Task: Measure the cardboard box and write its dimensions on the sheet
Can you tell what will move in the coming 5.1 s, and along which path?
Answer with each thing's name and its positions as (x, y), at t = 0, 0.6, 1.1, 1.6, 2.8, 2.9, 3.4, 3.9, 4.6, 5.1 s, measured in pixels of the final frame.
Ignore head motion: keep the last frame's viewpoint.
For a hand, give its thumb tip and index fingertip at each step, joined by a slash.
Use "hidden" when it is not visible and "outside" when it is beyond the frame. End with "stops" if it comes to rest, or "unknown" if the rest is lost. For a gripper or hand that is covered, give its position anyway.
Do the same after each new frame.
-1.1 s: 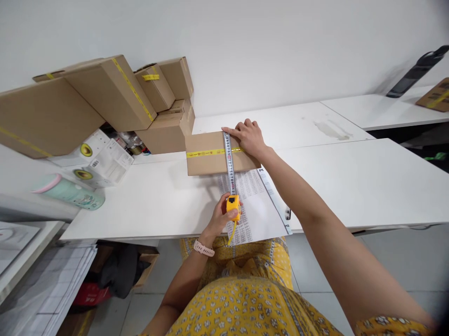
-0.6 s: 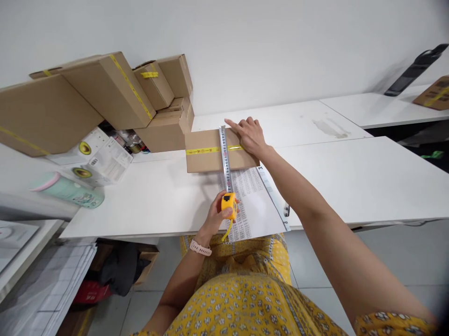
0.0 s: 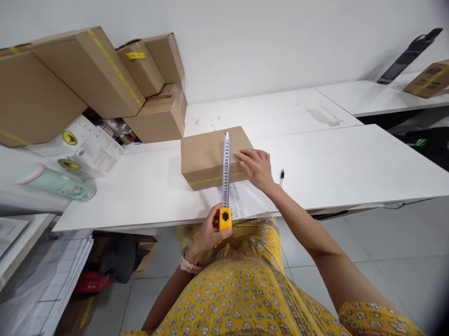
small cardboard box with yellow tape: (216, 158) (232, 141) stops
yellow tape measure: (225, 219) (234, 222) (198, 140) (214, 138) (224, 130) stops
black and clear pen: (282, 177) (282, 177) (282, 177) (282, 177) (277, 169) (275, 167) (275, 168) (277, 182) (255, 167) (254, 162)
left hand: (232, 230)/(227, 206) (240, 236)/(221, 197) (210, 153)/(208, 139) (226, 164)/(220, 137) (240, 194)/(245, 181) (241, 195)/(246, 181) (241, 195)/(245, 183) stops
right hand: (242, 160)/(237, 151) (247, 198)/(241, 191) (246, 201)/(241, 192) (246, 201)/(241, 193) (283, 177)/(285, 172) (280, 175)/(285, 172) (279, 174)/(289, 170) (288, 173)/(283, 173) (251, 167)/(250, 173) (247, 170)/(253, 176)

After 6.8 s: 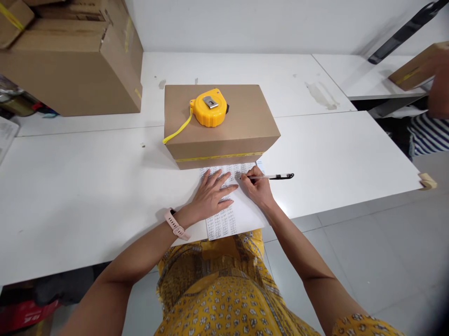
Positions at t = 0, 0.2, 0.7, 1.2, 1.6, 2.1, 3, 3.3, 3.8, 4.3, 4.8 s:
yellow tape measure: (210, 107) (210, 107) (210, 107) (210, 107) (210, 107) (210, 107) (210, 107) (210, 107) (210, 107) (232, 116) (257, 127)
black and clear pen: (268, 176) (268, 176) (269, 176) (271, 175) (270, 175) (272, 175) (272, 175) (272, 175) (303, 193) (315, 219) (315, 219)
right hand: (241, 175)/(248, 181) (241, 175)/(248, 181) (242, 175)/(248, 181) (243, 175)/(250, 180) (243, 175)/(250, 180) (244, 175)/(251, 179) (245, 174)/(251, 179) (245, 174)/(251, 179) (287, 172)/(277, 164) (287, 169)/(278, 162) (316, 149)/(292, 139)

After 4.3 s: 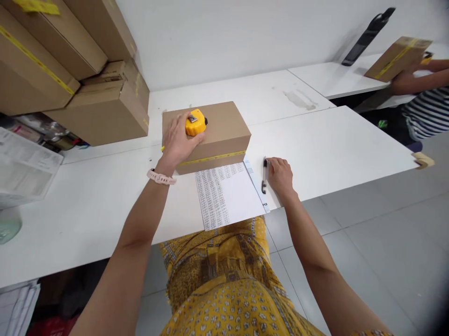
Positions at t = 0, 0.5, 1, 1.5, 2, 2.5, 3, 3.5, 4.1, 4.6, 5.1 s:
yellow tape measure: (209, 126) (226, 130) (206, 132) (124, 133) (147, 132) (148, 130) (146, 129) (142, 126) (213, 172) (221, 173) (199, 179)
right hand: (272, 165)/(265, 160) (266, 138)/(254, 135) (222, 116)/(223, 127) (255, 112)/(260, 113) (233, 115)/(238, 117) (234, 115)/(236, 122) (233, 115)/(236, 122) (237, 111)/(241, 122) (202, 96)/(200, 100) (207, 107)/(199, 108) (222, 84)/(217, 86)

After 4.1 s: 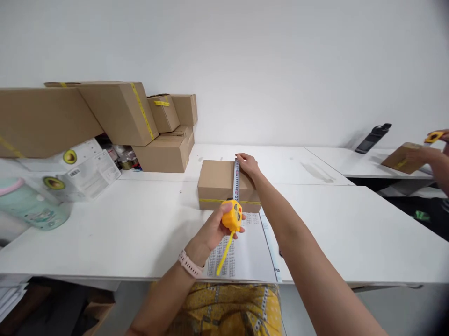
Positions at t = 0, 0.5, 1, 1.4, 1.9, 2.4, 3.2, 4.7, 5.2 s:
small cardboard box with yellow tape: (229, 185) (229, 185) (229, 185) (230, 183) (231, 172) (232, 171) (232, 171) (230, 181) (230, 181)
yellow tape measure: (232, 215) (239, 218) (222, 217) (192, 200) (210, 198) (229, 229) (232, 235) (230, 258) (213, 185)
black and clear pen: (281, 252) (281, 252) (281, 252) (281, 252) (281, 252) (281, 252) (281, 252) (281, 252) (282, 235)
left hand: (234, 203)/(240, 209) (241, 207)/(247, 212) (229, 218)/(224, 208) (199, 201)/(196, 193) (219, 200)/(214, 188) (235, 229)/(233, 220) (241, 242)/(234, 223) (237, 282)/(222, 230) (222, 202)/(212, 173)
right hand: (238, 156)/(235, 157) (239, 163)/(232, 162) (254, 152)/(249, 151) (264, 175)/(258, 173) (255, 153)/(253, 156) (252, 155)/(242, 147) (247, 156)/(239, 150) (239, 220)/(233, 214) (278, 223)/(285, 220)

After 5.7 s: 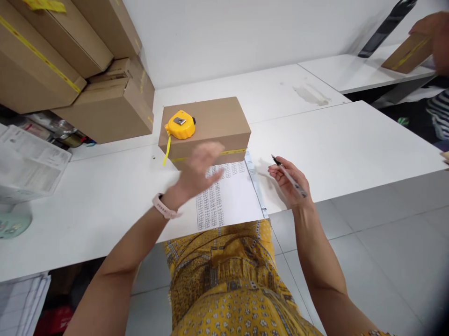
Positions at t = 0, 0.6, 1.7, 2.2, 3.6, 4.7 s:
black and clear pen: (288, 175) (264, 166) (261, 161) stops
left hand: (220, 168)/(219, 144) (241, 206)/(237, 177) (235, 193)/(237, 181) stops
right hand: (280, 166)/(273, 160) (238, 161)/(243, 169) (236, 166)/(242, 171) (237, 167)/(246, 173) stops

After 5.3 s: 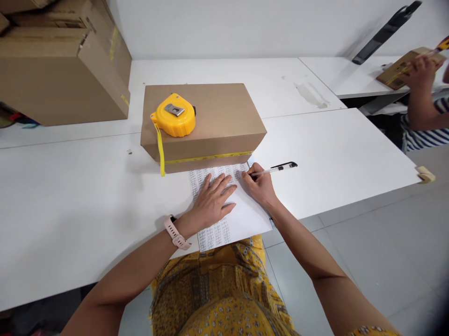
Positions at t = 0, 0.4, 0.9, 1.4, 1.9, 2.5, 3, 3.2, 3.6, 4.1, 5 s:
yellow tape measure: (175, 116) (175, 116) (175, 116) (175, 116) (175, 116) (175, 116) (179, 111) (217, 197) (219, 294) (149, 284) (97, 107)
black and clear pen: (271, 170) (271, 169) (271, 169) (273, 169) (272, 170) (260, 174) (258, 173) (264, 179) stops
right hand: (242, 173)/(250, 179) (242, 174)/(251, 179) (243, 174)/(251, 179) (244, 173)/(251, 179) (246, 172)/(253, 178) (275, 171)/(267, 154) (282, 163)/(280, 150) (286, 185)/(274, 175) (231, 276)/(233, 290) (285, 242)/(279, 232) (246, 102)/(250, 101)

